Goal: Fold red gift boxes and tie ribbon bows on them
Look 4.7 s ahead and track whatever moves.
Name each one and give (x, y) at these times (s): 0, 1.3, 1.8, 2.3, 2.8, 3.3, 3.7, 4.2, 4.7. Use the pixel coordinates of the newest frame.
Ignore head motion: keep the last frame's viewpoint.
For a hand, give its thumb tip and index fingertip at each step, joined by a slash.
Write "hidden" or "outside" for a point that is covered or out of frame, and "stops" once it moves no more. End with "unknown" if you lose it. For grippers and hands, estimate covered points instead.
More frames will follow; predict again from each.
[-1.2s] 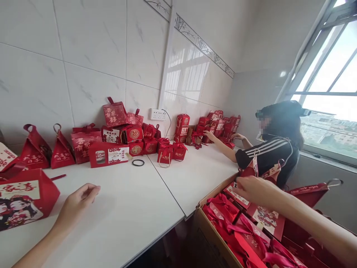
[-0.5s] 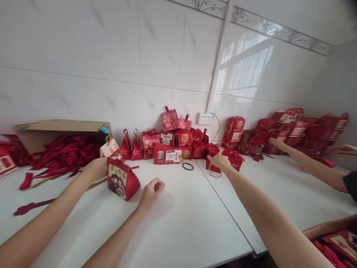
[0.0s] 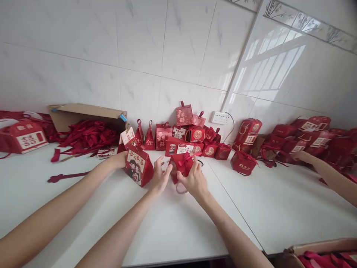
red gift box with ribbon bow and rope handle: (181, 166) (180, 171) (183, 174) (184, 173) (186, 172) (185, 169) (185, 170) stops
left hand: (171, 165)/(166, 159) (173, 164)/(169, 157) (180, 173)/(173, 159) (178, 171)/(170, 166) (174, 165)/(171, 169) (176, 167)/(171, 168) (181, 173)/(175, 156) stops
right hand: (180, 171)/(195, 155) (190, 180)/(194, 180) (201, 162)/(200, 173) (191, 170)/(196, 175) (191, 170)/(196, 175) (191, 175)/(198, 176) stops

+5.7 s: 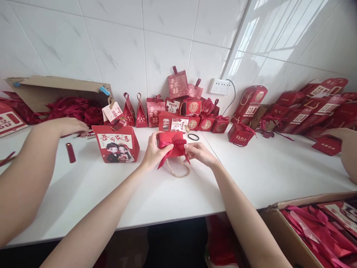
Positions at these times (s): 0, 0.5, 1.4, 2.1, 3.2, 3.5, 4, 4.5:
right hand: (183, 150)/(187, 157) (180, 161)/(187, 168) (174, 174)/(176, 183) (182, 143)/(189, 151) (182, 165)/(182, 173) (179, 173)/(182, 180) (186, 141)/(190, 151) (181, 150)/(191, 154)

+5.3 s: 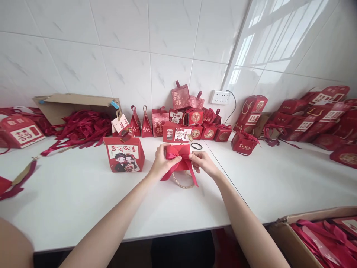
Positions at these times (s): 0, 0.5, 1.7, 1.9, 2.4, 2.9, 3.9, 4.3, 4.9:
red gift box with ribbon bow and rope handle: (178, 159) (178, 159) (178, 150) (177, 156) (178, 154) (177, 156) (177, 157) (179, 155) (183, 148)
left hand: (179, 155)/(170, 145) (180, 157)/(170, 147) (169, 148)/(165, 153) (168, 148)/(165, 153) (167, 147)/(165, 152) (168, 147)/(165, 151) (169, 148)/(165, 152) (170, 149)/(166, 154) (183, 162)/(181, 163)
right hand: (185, 154)/(195, 162) (184, 157)/(195, 163) (187, 153)/(195, 160) (186, 152)/(194, 160) (187, 152)/(195, 160) (187, 153)/(195, 160) (184, 158)/(186, 148) (181, 168)/(185, 139) (179, 163)/(197, 135)

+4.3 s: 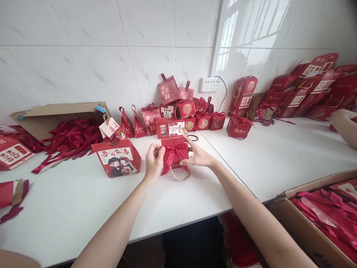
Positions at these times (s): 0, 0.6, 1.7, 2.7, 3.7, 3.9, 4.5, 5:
red gift box with ribbon bow and rope handle: (175, 153) (177, 145) (173, 152) (269, 209) hidden hidden hidden hidden
left hand: (165, 148)/(161, 153) (178, 159)/(176, 161) (162, 143)/(160, 146) (167, 152)/(167, 154) unknown
right hand: (179, 165)/(179, 135) (176, 161)/(189, 129) (176, 165)/(180, 134) (315, 205)/(259, 201) unknown

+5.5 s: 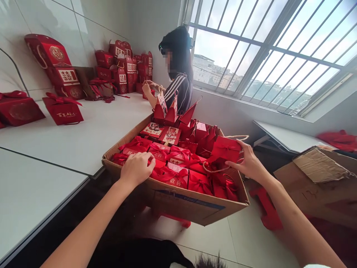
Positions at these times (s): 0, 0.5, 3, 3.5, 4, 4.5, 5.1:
red gift box with ribbon bow and rope handle: (225, 153) (220, 163) hidden hidden hidden hidden hidden
left hand: (153, 159)/(152, 163) (152, 159)/(152, 163) outside outside unknown
right hand: (225, 161)/(234, 140) (223, 172)/(221, 153) unknown

